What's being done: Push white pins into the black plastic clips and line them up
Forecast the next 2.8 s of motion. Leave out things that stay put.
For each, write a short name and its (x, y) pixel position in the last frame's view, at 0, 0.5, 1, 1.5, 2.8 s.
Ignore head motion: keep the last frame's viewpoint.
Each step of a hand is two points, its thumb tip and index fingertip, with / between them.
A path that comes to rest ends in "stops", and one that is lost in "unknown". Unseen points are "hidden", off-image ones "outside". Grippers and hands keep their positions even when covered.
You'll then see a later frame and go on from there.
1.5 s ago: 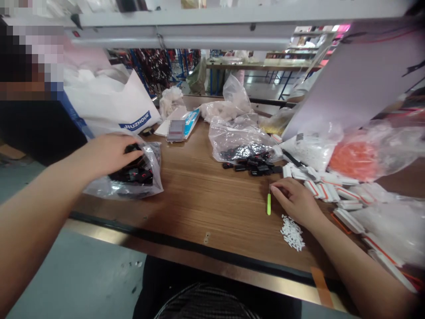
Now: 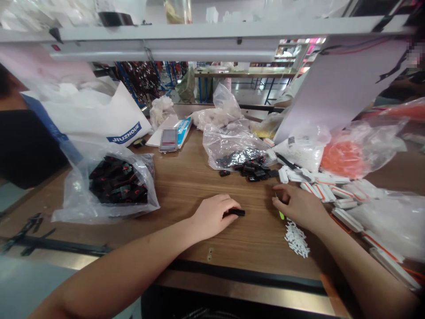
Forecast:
black plastic clip: (236, 212) (237, 212) (236, 213) (245, 216) (249, 223)
green-handled pick tool: (281, 213) (289, 211) (287, 194) (294, 197) (294, 197)
left hand: (237, 216)/(240, 211) (237, 217)/(241, 211) (237, 217)/(241, 212) (243, 220)/(248, 217) (245, 227)/(247, 226)
right hand: (274, 198)/(274, 190) (281, 198)/(278, 189) (293, 198)/(286, 194) (290, 208)/(288, 213) (260, 220)/(261, 226)

